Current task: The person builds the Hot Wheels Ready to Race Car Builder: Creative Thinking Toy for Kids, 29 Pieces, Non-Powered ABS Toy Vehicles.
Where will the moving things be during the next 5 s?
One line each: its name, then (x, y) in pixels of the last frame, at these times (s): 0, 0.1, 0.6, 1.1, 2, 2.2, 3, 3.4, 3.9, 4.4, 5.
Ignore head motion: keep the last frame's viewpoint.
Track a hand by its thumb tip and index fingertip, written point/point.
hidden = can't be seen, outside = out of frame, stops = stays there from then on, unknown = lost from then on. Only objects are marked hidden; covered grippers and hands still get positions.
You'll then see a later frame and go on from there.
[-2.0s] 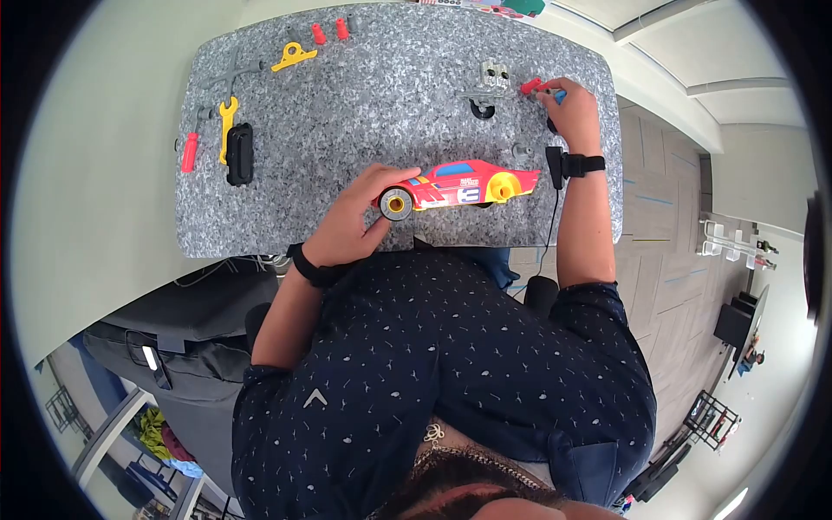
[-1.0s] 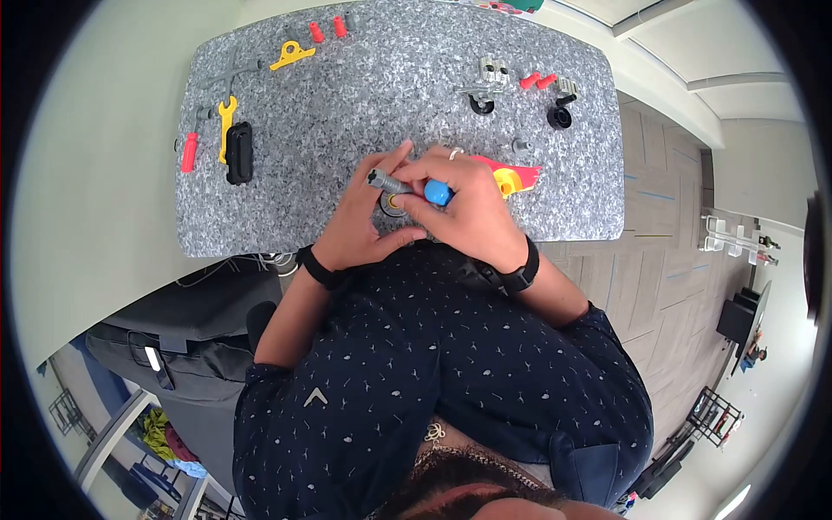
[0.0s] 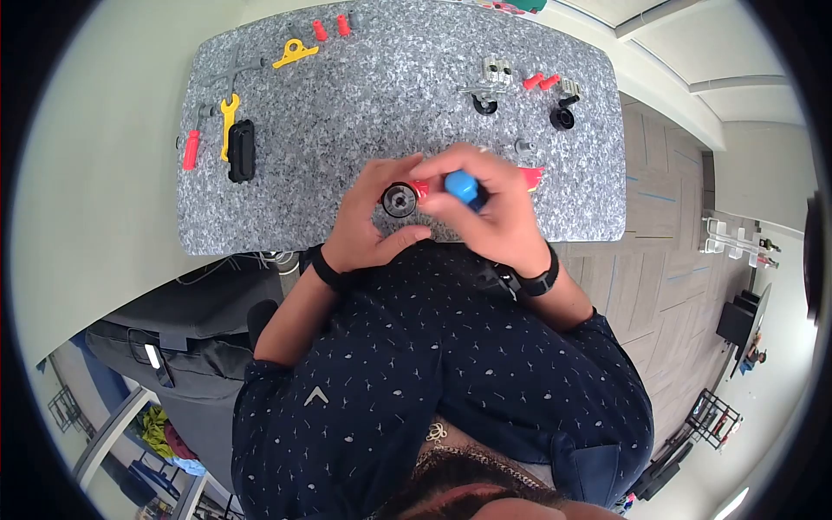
red toy car body: (439, 186) (434, 189) (485, 173) (490, 172) (495, 173) (467, 182) (493, 173) (482, 173) (482, 174) (443, 181) (415, 172)
blue-handled screwdriver: (464, 188) (479, 186) (419, 204) (402, 194) (412, 194) (418, 194) (418, 193) (413, 197) (419, 198) (599, 134) (582, 132)
gray screw: (399, 200) (399, 200) hidden hidden hidden hidden hidden hidden hidden (379, 199) (361, 194)
left hand: (426, 233)/(418, 162) (427, 231)/(419, 168) (426, 215)/(408, 180) (409, 222)/(407, 185) (407, 213)/(414, 183) (410, 213)/(420, 187) (425, 222)/(425, 184) (419, 224)/(421, 190) (421, 223)/(418, 191) (394, 202)/(406, 165) (372, 197)/(389, 143)
right hand: (420, 208)/(420, 181) (477, 184)/(449, 176) (411, 214)/(380, 204) (409, 212)/(368, 191) (402, 230)/(380, 195) (405, 232)/(391, 188) (407, 223)/(380, 199) (397, 235)/(378, 205) (407, 219)/(371, 200) (579, 115)/(587, 100) (559, 124)/(578, 104)

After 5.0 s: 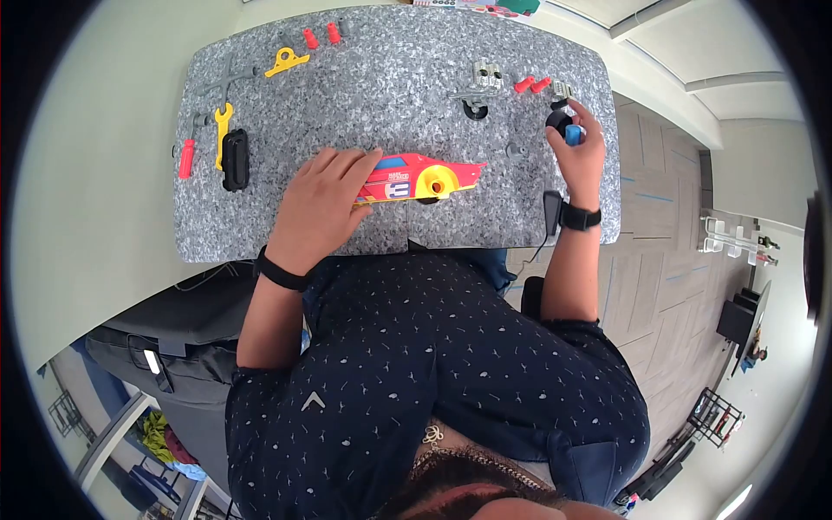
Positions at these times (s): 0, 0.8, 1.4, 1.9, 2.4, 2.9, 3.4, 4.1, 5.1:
red toy car body: (403, 179) (394, 189) stops
blue-handled screwdriver: (573, 135) (484, 196) (506, 147) (486, 156) (487, 149) (538, 159) (464, 187) (559, 125) (517, 178)
gray screw: (347, 204) (322, 199) stops
black wheel: (558, 123) (442, 186) (439, 191) (437, 191) (436, 192) (436, 191) (432, 194) (436, 196) (438, 197)
black hubcap ring: (474, 110) (474, 110) (474, 110) (472, 141) (471, 141) (498, 148) (434, 193) (436, 196) (438, 198)
black screw: (558, 104) (558, 104) (558, 104) (558, 104) (558, 104) (558, 104) (558, 104) (561, 103) (438, 200)
gray spoiler piece: (476, 96) (476, 96) (476, 96) (471, 126) (461, 117) stops
left hand: (362, 205)/(377, 152) (455, 225)/(439, 152) (444, 213)/(434, 159) (441, 213)/(432, 159) (444, 215)/(431, 159) (447, 218)/(432, 159) (440, 215)/(426, 140) (443, 225)/(438, 155) (460, 226)/(435, 154)
right hand: (550, 127)/(570, 107) (442, 213)/(449, 165) (490, 148)/(494, 121) (472, 165)/(481, 147) (469, 149)/(479, 134) (499, 149)/(500, 136) (438, 190)/(437, 176) (548, 122)/(555, 98) (546, 160)/(495, 152)

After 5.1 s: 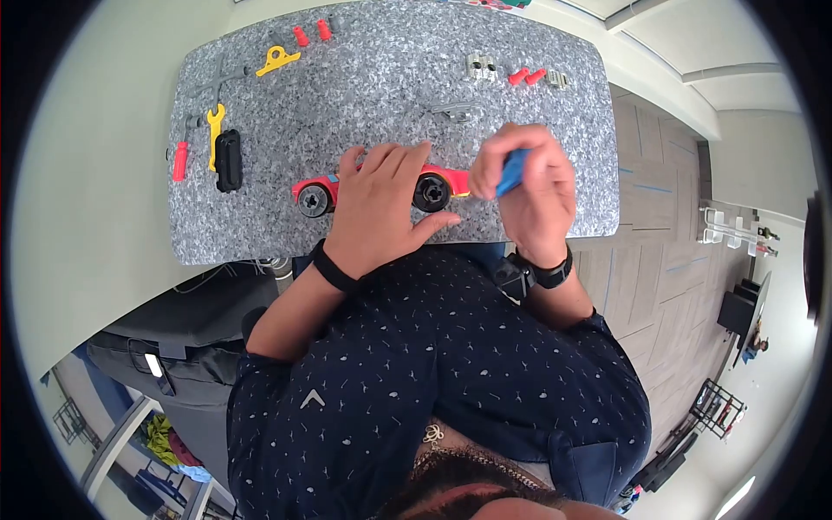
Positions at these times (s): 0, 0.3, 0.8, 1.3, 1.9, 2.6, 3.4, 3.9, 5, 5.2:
red toy car body: (383, 190) (385, 189) (385, 188) (384, 185) (384, 188) (384, 187) (382, 187) (385, 188) (408, 179) (409, 180)
blue-handled screwdriver: (511, 172) (469, 180) (466, 164) (435, 176) (453, 170) (453, 172) (449, 173) (525, 165) (493, 196) (510, 189)
black wheel: (432, 192) (430, 194) (426, 193) (427, 193) (428, 193) (428, 190) (430, 190) (432, 190) (443, 213) (444, 216)
left hand: (455, 221)/(428, 148) (458, 221)/(428, 152) (453, 205)/(433, 164) (434, 196)/(434, 177) (435, 195)/(433, 179) (434, 194)/(438, 168) (431, 197)/(436, 167) (441, 215)/(449, 156) (344, 202)/(341, 156) (347, 205)/(345, 157)
right hand: (541, 152)/(487, 145) (494, 175)/(439, 162) (440, 183)/(408, 166) (442, 195)/(421, 169) (439, 194)/(442, 150) (440, 201)/(434, 164) (432, 198)/(434, 163) (483, 178)/(489, 135) (473, 205)/(471, 176) (486, 195)/(489, 167)

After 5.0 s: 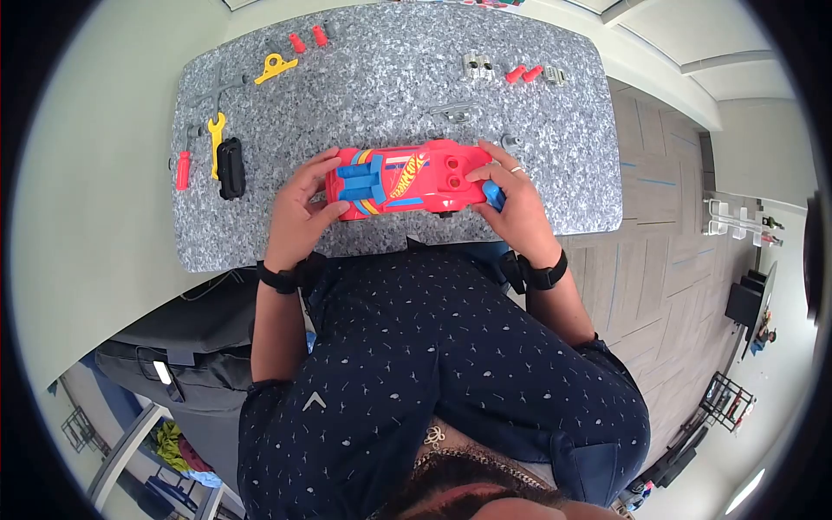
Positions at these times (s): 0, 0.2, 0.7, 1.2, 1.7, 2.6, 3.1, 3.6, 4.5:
blue-handled screwdriver: (494, 195) (511, 187) (568, 103) (510, 128) (418, 176) (494, 110) (524, 87) (509, 113) (471, 179)
silver ribbed engine piece: (555, 75) (555, 75) (555, 75) (555, 78) (388, 178) (353, 187) (352, 189) (347, 189) (337, 175)
silver engine piece with two holes: (478, 66) (478, 66) (478, 66) (478, 66) (478, 66) (478, 66) (478, 66) (474, 74) (442, 176)
left hand: (346, 206)/(341, 161) (349, 209)/(345, 161) (360, 222)/(347, 161) (366, 228)/(351, 159) (371, 219)/(351, 145) (368, 218)/(363, 168) (361, 220)/(351, 170) (344, 215)/(330, 170) (426, 210)/(419, 145)
right hand: (474, 204)/(471, 175) (487, 194)/(488, 166) (547, 100)/(558, 86) (553, 87)/(566, 82) (409, 192)/(405, 152) (387, 207)/(373, 188) (504, 87)/(512, 70) (471, 85)/(484, 75) (456, 191)/(444, 160)

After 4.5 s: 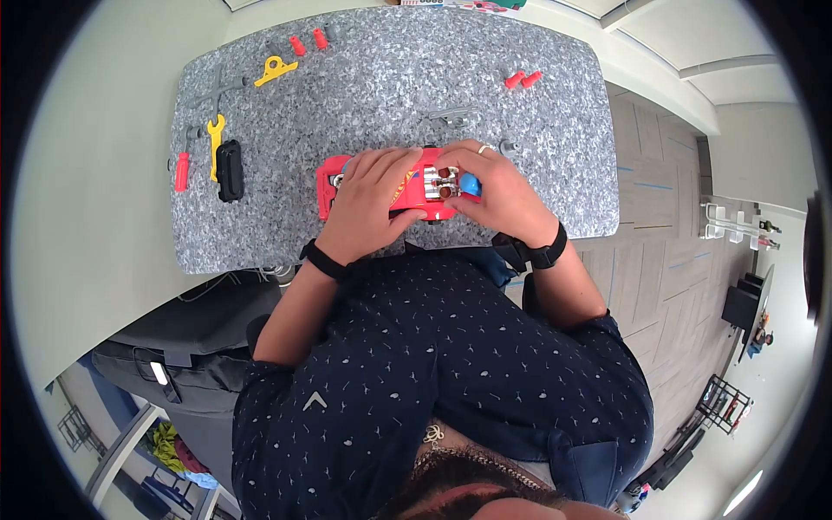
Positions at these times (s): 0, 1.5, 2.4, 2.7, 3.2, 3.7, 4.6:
red toy car body: (406, 186) (383, 193) stops
blue-handled screwdriver: (469, 185) (469, 176) (468, 149) (434, 164) (436, 161) (429, 158) (431, 153)
silver ribbed engine piece: (338, 182) (325, 195) stops
silver engine piece with two holes: (441, 182) hidden (419, 186) stops
red screw: (514, 81) (427, 191) (418, 172) hidden hidden hidden hidden
left hand: (424, 215)/(418, 151) (423, 190)/(437, 171) (420, 185)/(421, 156) (420, 183)/(417, 161) (417, 174)/(423, 147) (418, 180)/(423, 154) (414, 173)/(422, 141)
right hand: (454, 197)/(443, 166) (437, 182)/(423, 167) (484, 150)/(454, 127) (440, 168)/(402, 147) (432, 171)/(420, 143) (431, 174)/(421, 146) (435, 164)/(437, 147)

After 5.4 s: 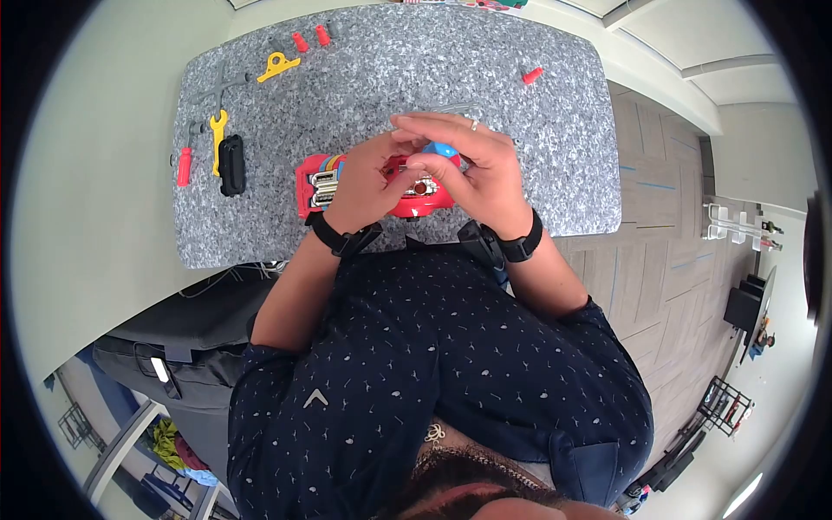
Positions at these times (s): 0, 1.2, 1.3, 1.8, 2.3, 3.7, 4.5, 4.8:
blue-handled screwdriver: (438, 152) (551, 92) (543, 107) (461, 185) (479, 174) (431, 180) (425, 184) (434, 177)
red screw: (532, 75) (531, 77) (516, 94) (426, 188) (423, 190) hidden hidden hidden
left hand: (418, 171)/(424, 145) (425, 174)/(433, 141) (421, 167)/(427, 134) (419, 208)/(431, 165) (442, 218)/(435, 177) (421, 195)/(423, 159) (421, 192)/(427, 169) (415, 194)/(422, 162)
right hand: (414, 161)/(401, 124) (522, 88)/(532, 68) (505, 104)/(511, 85) (429, 193)/(423, 187) (512, 172)/(458, 141) (431, 205)/(427, 178) stops

